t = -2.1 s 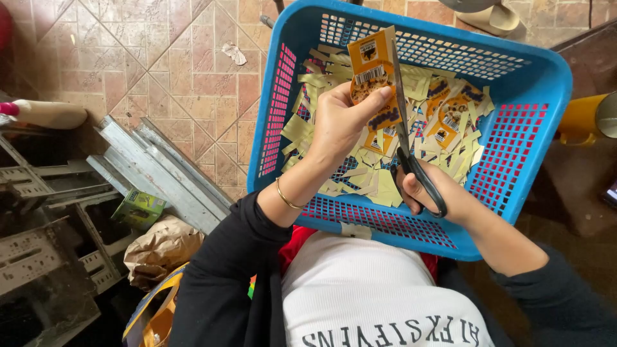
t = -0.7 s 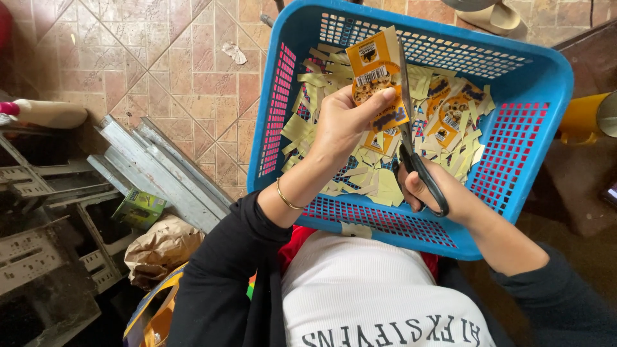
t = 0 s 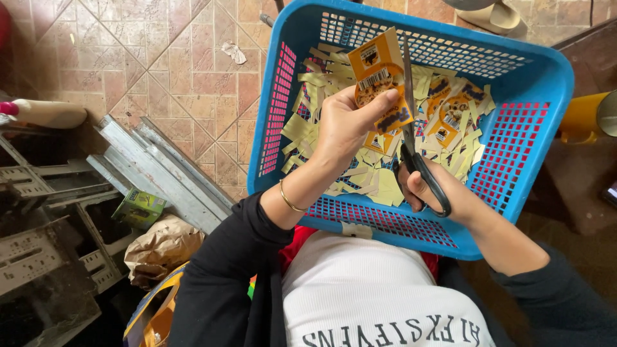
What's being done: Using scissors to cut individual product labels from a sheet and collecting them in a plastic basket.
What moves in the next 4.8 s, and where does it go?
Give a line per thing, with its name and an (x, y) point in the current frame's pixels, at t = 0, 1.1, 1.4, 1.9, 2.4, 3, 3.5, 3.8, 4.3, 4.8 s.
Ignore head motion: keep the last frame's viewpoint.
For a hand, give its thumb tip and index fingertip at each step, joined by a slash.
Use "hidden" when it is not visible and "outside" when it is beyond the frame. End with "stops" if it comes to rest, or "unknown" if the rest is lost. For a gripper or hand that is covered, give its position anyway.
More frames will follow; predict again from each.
orange quail egg label: (382, 81) (383, 88) (383, 88) (382, 88) (381, 88) (373, 89) (381, 97) stops
right hand: (415, 174)/(407, 187) (420, 170)/(409, 188) (419, 169)/(409, 188) (419, 170)/(411, 190) (417, 168)/(411, 189) (408, 174)/(408, 189) (409, 173)/(397, 178) (413, 172)/(403, 186) (415, 171)/(408, 188) (415, 169)/(411, 190)

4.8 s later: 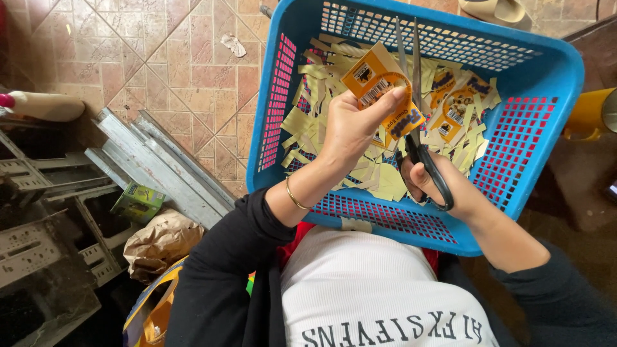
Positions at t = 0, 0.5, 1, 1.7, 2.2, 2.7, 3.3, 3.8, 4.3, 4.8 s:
orange quail egg label: (384, 90) (382, 89) (381, 90) (379, 90) (377, 88) (374, 88) (374, 88) (373, 89) (376, 97) (373, 98)
left hand: (406, 91)/(400, 97) (403, 93)/(398, 96) (403, 94)/(397, 98) (402, 95)/(395, 96) (401, 93)/(392, 91) (396, 88)/(388, 87) (393, 90)/(387, 86) (388, 90)/(383, 85) (392, 101)/(387, 95) (389, 104)/(385, 97)

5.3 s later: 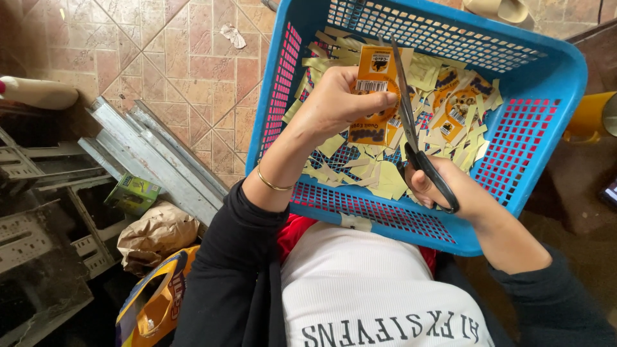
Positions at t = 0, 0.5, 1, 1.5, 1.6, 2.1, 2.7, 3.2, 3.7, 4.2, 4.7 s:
orange quail egg label: (376, 94) (377, 91) (379, 96) (378, 97) (378, 96) (380, 100) (382, 103) (383, 102) (385, 105) stops
left hand: (393, 103)/(390, 93) (390, 87)/(393, 87) (392, 95)/(392, 97) (390, 96)/(391, 96) (390, 96)/(391, 96) (394, 101)/(393, 101) (396, 104)/(396, 95) (401, 101)/(400, 91) (398, 99)/(398, 91) (401, 97)/(399, 89) (404, 90)/(403, 93)

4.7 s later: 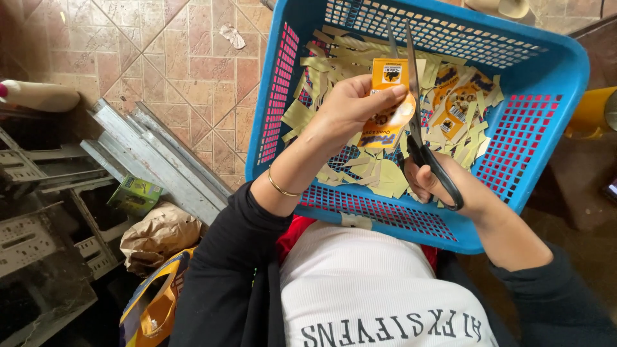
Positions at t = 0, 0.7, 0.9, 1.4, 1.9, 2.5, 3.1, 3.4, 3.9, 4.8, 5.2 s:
black-handled scissors: (415, 132) (421, 130) (421, 130) (422, 130) (423, 130) (422, 130) (423, 129) (423, 129) (423, 131) (390, 155) (390, 156)
orange quail egg label: (389, 103) (399, 103) (400, 103) (401, 103) (402, 103) (402, 104) (403, 104) (403, 104) (403, 105) hidden hidden
right hand: (422, 168)/(419, 188) (426, 166)/(419, 184) (426, 166)/(419, 185) (426, 163)/(417, 181) (423, 161)/(418, 182) (421, 162)/(421, 184) (420, 159)/(419, 183) (420, 158)/(421, 183) (415, 159)/(423, 187) (383, 189)/(409, 193) (383, 192)/(411, 193)

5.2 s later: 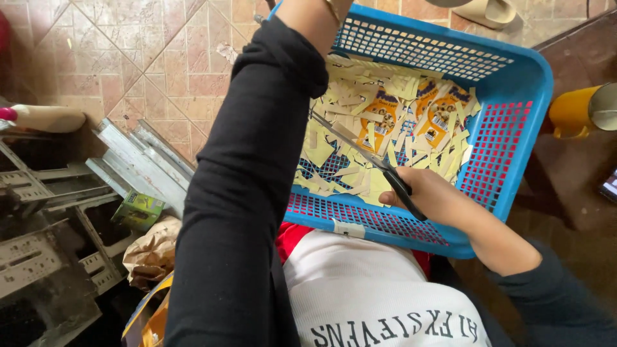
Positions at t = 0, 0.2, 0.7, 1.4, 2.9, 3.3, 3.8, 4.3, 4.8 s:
black-handled scissors: (380, 164) (377, 166) (378, 180) (378, 179) (383, 174) (396, 160) (410, 146) (404, 146) (402, 148)
orange quail egg label: (378, 120) (378, 120) (378, 120) (383, 99) (384, 100) (386, 122) (367, 79) (363, 75) (363, 75)
right hand: (375, 198)/(402, 199) (375, 201)/(404, 202) (382, 209)/(407, 203) (384, 208)/(407, 200) (385, 200)/(412, 199) (391, 192)/(423, 195) (397, 179)/(409, 179) (406, 187)/(397, 186) (407, 189)/(399, 188)

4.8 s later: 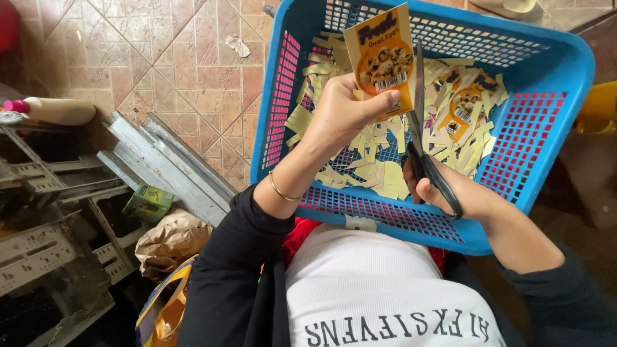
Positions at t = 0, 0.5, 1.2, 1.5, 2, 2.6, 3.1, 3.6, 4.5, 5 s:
orange quail egg label: (383, 64) (386, 62) (384, 62) (381, 61) (381, 60) (382, 61) (380, 61) (379, 61) (370, 68) (380, 79)
left hand: (394, 99)/(389, 91) (395, 98)/(389, 93) (393, 97)/(387, 92) (395, 95)/(390, 90) (396, 95)/(391, 93) (395, 94)/(391, 93) (396, 94)/(391, 94) (393, 96)/(390, 94) (389, 84)/(386, 83) (393, 91)/(385, 99)

